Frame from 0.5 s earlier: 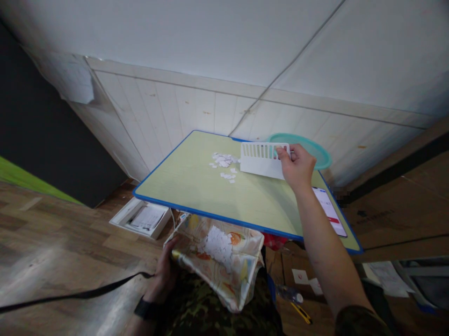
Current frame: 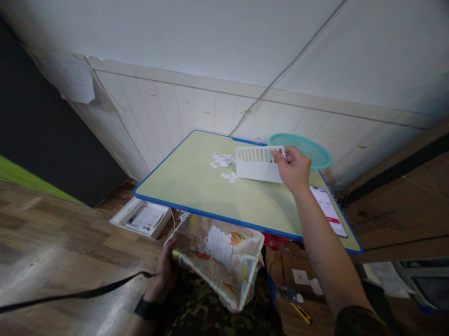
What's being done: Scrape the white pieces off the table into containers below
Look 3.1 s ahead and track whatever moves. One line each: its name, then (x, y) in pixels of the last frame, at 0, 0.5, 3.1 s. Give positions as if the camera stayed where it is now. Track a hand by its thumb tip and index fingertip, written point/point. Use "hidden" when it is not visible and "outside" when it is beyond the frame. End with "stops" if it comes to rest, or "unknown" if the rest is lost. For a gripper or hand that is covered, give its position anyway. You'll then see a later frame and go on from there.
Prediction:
white slotted plastic scraper: (259, 163) (257, 163) (252, 170)

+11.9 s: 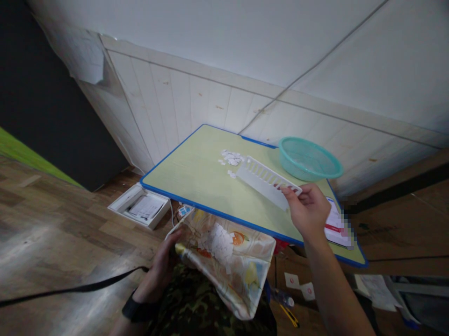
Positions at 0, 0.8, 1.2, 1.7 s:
white slotted plastic scraper: (266, 182) (256, 188) (252, 204) (249, 187)
bin lined with patterned bag: (224, 258) (219, 253) (217, 252) (215, 250)
left hand: (182, 232)/(187, 228) (178, 230)/(183, 226) (175, 229)/(179, 228) (171, 229)/(174, 227)
right hand: (283, 189)/(291, 195) (276, 195)/(283, 199) (272, 212)/(279, 217) (267, 197)/(270, 200)

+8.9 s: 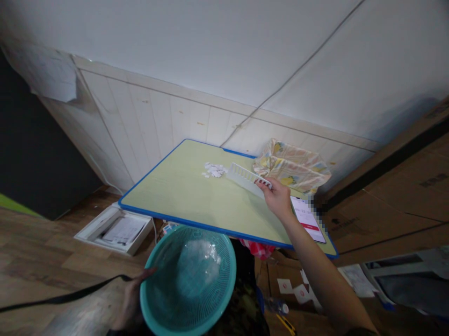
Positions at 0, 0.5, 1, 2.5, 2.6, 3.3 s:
white slotted plastic scraper: (248, 179) (235, 184) (226, 184) (252, 216) (251, 217) (252, 212)
teal plastic colander: (188, 279) (196, 280) (192, 282) (201, 267) stops
left hand: (163, 271)/(163, 257) (168, 265)/(173, 257) (159, 262)/(159, 262) (170, 261)/(174, 259) (170, 261)/(174, 257) (167, 260)/(174, 252)
right hand: (260, 184)/(258, 182) (248, 189)/(246, 187) (239, 189)/(237, 187) (269, 224)/(265, 220) (268, 226)/(262, 222) (269, 220)/(268, 217)

